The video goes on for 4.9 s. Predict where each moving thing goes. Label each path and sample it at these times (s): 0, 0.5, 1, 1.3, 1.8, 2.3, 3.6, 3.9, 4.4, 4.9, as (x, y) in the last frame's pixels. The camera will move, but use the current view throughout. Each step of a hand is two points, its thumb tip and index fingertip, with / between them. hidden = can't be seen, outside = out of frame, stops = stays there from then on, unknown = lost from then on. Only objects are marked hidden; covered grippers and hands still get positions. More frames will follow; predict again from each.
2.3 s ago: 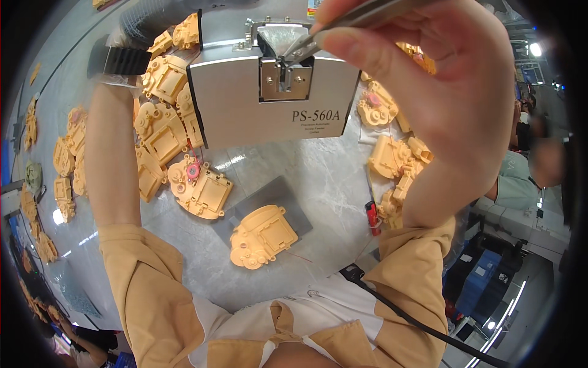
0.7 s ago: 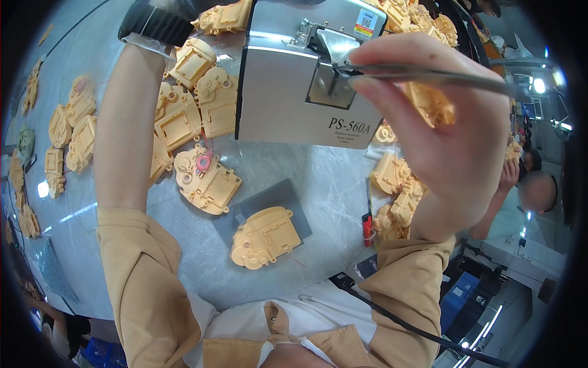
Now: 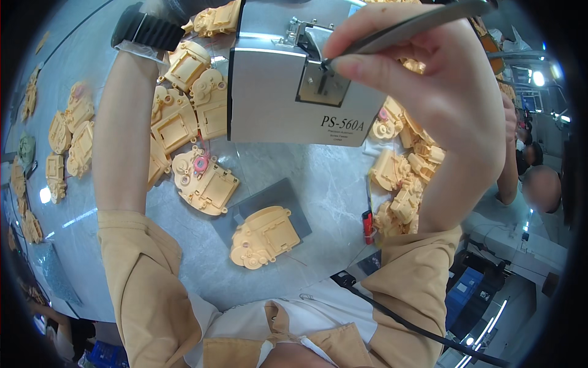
silver screw feeder machine: (301, 78) (306, 80) (304, 84) (302, 85) (300, 84) (299, 90) (275, 93) (294, 92) stops
metal tweezers: (404, 31) (359, 29) (356, 36) (359, 39) (426, 64) (377, 52) (361, 67) (359, 53) (368, 58) (410, 95)
left hand: outside/(286, 2) (304, 2)/(287, 4) (311, 2)/(295, 1) (314, 7)/(293, 6) (308, 9)/(288, 8) (307, 13)/(302, 5) (244, 2)/outside (291, 14)/(284, 3) (296, 19)/(287, 9) (289, 15)/(285, 4)
right hand: (345, 59)/(341, 46) (351, 16)/(339, 18) outside/(351, 15) outside/(359, 28) unknown

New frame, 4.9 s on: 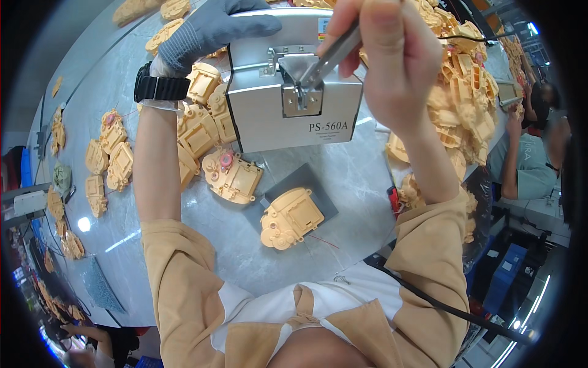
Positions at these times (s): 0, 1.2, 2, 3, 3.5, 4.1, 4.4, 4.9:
metal tweezers: (342, 48) (418, 154) (340, 149) outside (441, 119) (351, 150) (331, 150) (324, 148)
left hand: (266, 26)/(264, 18) (278, 37)/(268, 30) (279, 27)/(267, 25) (279, 30)/(264, 27) (258, 16)/(255, 16) (261, 17)/(259, 16) stops
right hand: outside/(334, 27) (418, 185)/(376, 118) (326, 166)/(344, 135) outside/(303, 0) (477, 144)/(427, 84) (325, 153)/(345, 135) (325, 139)/(333, 134) (319, 130)/(315, 126)

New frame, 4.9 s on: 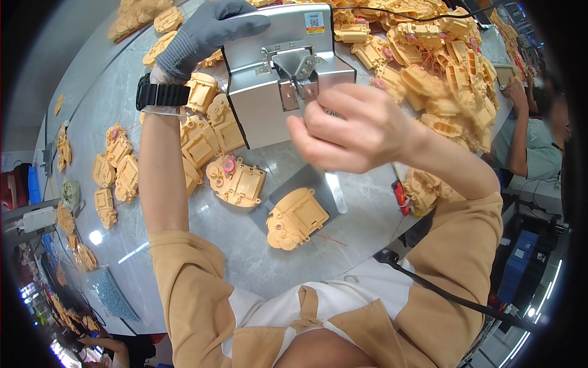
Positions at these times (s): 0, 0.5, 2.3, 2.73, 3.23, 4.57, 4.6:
silver screw feeder machine: (287, 74) (291, 62) (292, 85) (294, 87) (303, 79) (302, 97) (304, 100)
metal tweezers: (320, 147) (343, 122) (345, 119) (332, 120) (332, 77) (361, 140) (362, 143)
left hand: (254, 23)/(250, 24) (259, 17)/(258, 20) (263, 33)/(259, 35) (266, 37)/(259, 40) (279, 31)/(265, 36) (260, 44)/(254, 46) (262, 46)/(256, 47)
right hand: (314, 130)/(309, 126) (326, 106)/(322, 102) (377, 147)/(361, 124) (387, 142)/(390, 143) (368, 105)/(374, 110) (385, 155)/(382, 143) (386, 161)/(383, 150)

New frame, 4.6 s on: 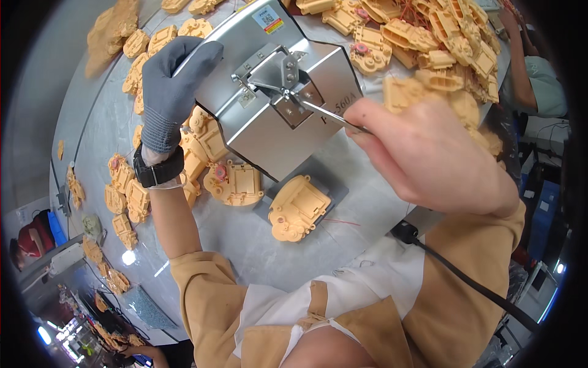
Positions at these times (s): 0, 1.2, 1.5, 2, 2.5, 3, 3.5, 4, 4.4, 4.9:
silver screw feeder machine: (274, 88) (292, 110) (289, 111) (280, 111) (258, 78) (246, 60) (236, 90) (298, 134) (301, 141) (280, 116)
metal tweezers: (342, 121) (344, 146) (374, 138) (383, 48) (362, 81) (343, 112) (363, 119) stops
black electric screwdriver: (404, 232) (404, 232) (404, 232) (404, 232) (404, 232) (404, 232) (404, 232) (408, 215) (420, 202) (466, 222)
left hand: (212, 49)/(210, 50) (258, 78)/(237, 70) (248, 72)/(231, 64) (236, 71)/(223, 61) (209, 30)/(210, 32) (192, 16)/(200, 12) (174, 25)/(182, 14) (260, 92)/(252, 73) (267, 91)/(255, 69) (289, 102)/(258, 67)
right hand: (371, 136)/(364, 124) (356, 167)/(365, 162) (384, 154)/(382, 140) (376, 66)/(369, 58) (332, 106)/(335, 102) (366, 143)/(358, 121) (407, 255)/(407, 230) (393, 217)/(402, 206) (405, 204)/(411, 194) (484, 216)/(476, 202)

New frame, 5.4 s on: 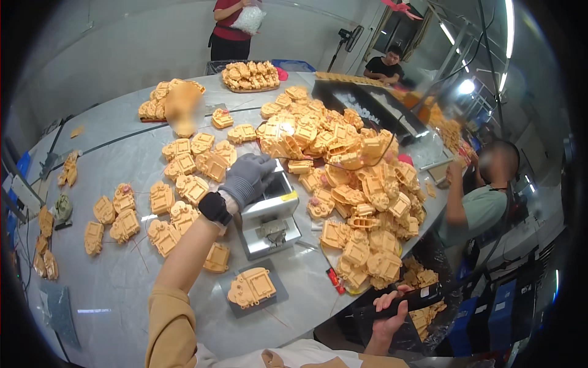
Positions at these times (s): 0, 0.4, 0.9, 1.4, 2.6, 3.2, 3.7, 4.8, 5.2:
silver screw feeder machine: (269, 213) (263, 211) (262, 207) (265, 200) (253, 235) stops
black electric screwdriver: (404, 302) (366, 259) (370, 257) (361, 246) (302, 198) (303, 284) (293, 281) (298, 282) (265, 299)
left hand: (272, 173)/(272, 166) (271, 176)/(271, 166) (256, 229)/(232, 189) (260, 216)/(238, 178) (259, 303)/(244, 274) (261, 301)/(243, 271) stops
right hand: (406, 302)/(402, 286) (352, 258)/(374, 236) (387, 253)/(392, 229) (360, 236)/(367, 215) (283, 190)/(295, 172) (294, 283)/(305, 247) (272, 281)/(282, 254) (290, 276)/(309, 237) (262, 304)/(270, 275)

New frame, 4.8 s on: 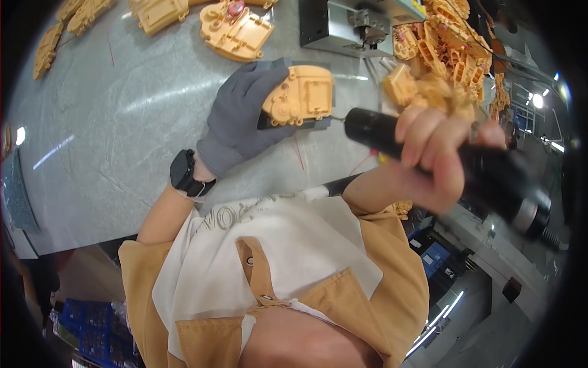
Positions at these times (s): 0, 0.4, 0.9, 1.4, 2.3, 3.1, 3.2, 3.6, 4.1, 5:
black electric screwdriver: (446, 161) (399, 172) (370, 157) (462, 55) (417, 85) (412, 102) (411, 102) (409, 108) (415, 93) (454, 128)
left hand: (287, 124)/(286, 68) (295, 126)/(292, 69) (291, 125)/(291, 71) (292, 127)/(288, 68) (296, 131)/(289, 70) (280, 108)/(276, 97) (282, 109)/(274, 98) (290, 122)/(280, 84) (299, 129)/(287, 68) (281, 105)/(264, 60)
right hand: (447, 146)/(501, 116) (370, 169)/(444, 135) (318, 152)/(378, 118) (453, 25)/(480, 28) (424, 72)/(460, 23) (438, 100)/(472, 31) (433, 99)/(467, 27) (430, 103)/(464, 29) (396, 66)/(444, 28) (418, 111)/(445, 97)

